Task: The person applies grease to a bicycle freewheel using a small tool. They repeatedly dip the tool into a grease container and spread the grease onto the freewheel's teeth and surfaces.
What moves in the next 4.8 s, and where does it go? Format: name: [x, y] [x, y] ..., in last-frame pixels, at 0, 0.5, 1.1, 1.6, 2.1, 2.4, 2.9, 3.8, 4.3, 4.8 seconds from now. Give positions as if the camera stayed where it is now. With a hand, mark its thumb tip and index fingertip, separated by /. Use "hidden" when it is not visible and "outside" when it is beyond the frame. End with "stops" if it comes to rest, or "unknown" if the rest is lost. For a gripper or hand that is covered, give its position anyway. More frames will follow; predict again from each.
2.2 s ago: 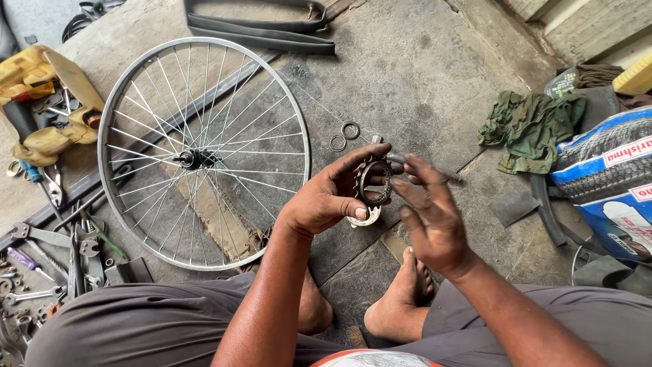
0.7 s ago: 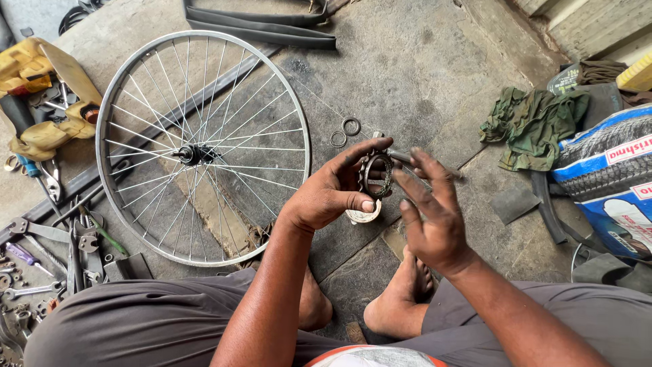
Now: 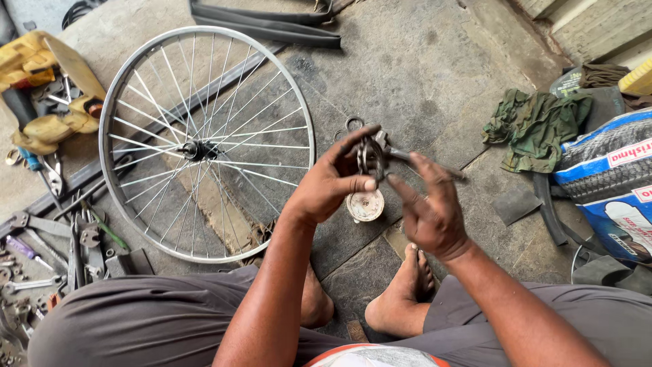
metal bicycle freewheel: [371, 160] [355, 161] [347, 175] [353, 178] [350, 179] [355, 182] [357, 182] [359, 180] [356, 179] [373, 180]
left hand: [374, 187]/[374, 129] [346, 145]/[357, 134] [339, 166]/[350, 150] [352, 177]/[357, 157] [354, 189]/[352, 157] [352, 187]/[355, 162] [355, 189]/[357, 161] [353, 181]/[358, 159] [339, 162]/[361, 157] [357, 155]/[372, 171]
right hand: [410, 194]/[392, 178] [370, 209]/[375, 201] [365, 211]/[368, 205] [365, 210]/[371, 204] [370, 207]/[374, 202] [364, 185]/[362, 184] [365, 184]/[364, 182] [369, 181]/[368, 178] [388, 203]/[358, 187] [384, 203]/[386, 167]

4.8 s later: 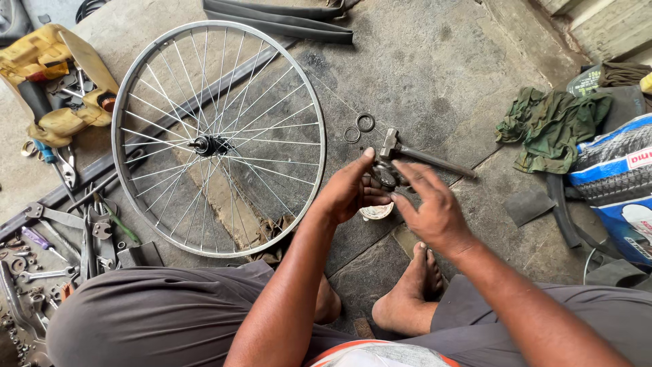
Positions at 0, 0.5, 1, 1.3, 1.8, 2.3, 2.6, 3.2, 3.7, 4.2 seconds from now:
metal bicycle freewheel: [383, 175] [403, 174] [403, 166] [402, 170] [402, 196] [361, 154] [361, 161] [362, 177] [362, 183] [367, 188]
left hand: [368, 150]/[382, 166] [383, 165]/[391, 173] [398, 187]/[391, 150] [394, 192]/[396, 149] [388, 192]/[405, 166] [369, 171]/[360, 136] [364, 169]/[362, 143] [363, 189]/[364, 155] [359, 179]/[364, 163] [360, 175]/[372, 168]
right hand: [394, 199]/[398, 163] [422, 172]/[413, 158] [423, 172]/[416, 159] [423, 170]/[417, 153] [413, 180]/[399, 174] [384, 209]/[383, 198] [378, 202]/[381, 197] [382, 206]/[387, 199] [376, 206]/[390, 197] [380, 190]/[381, 191]

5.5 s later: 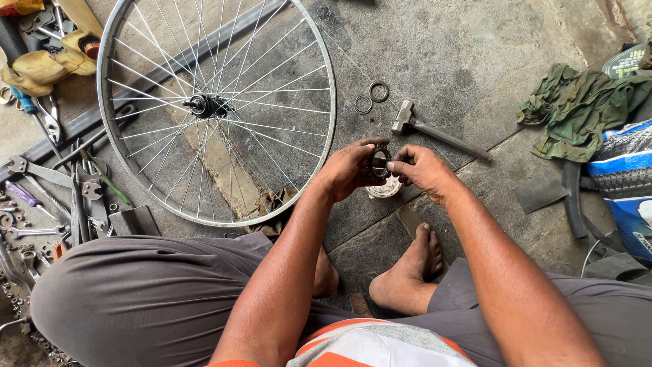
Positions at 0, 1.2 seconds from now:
left hand: [369, 146]/[384, 141] [382, 150]/[401, 150]
right hand: [390, 166]/[394, 165] [414, 186]/[395, 175]

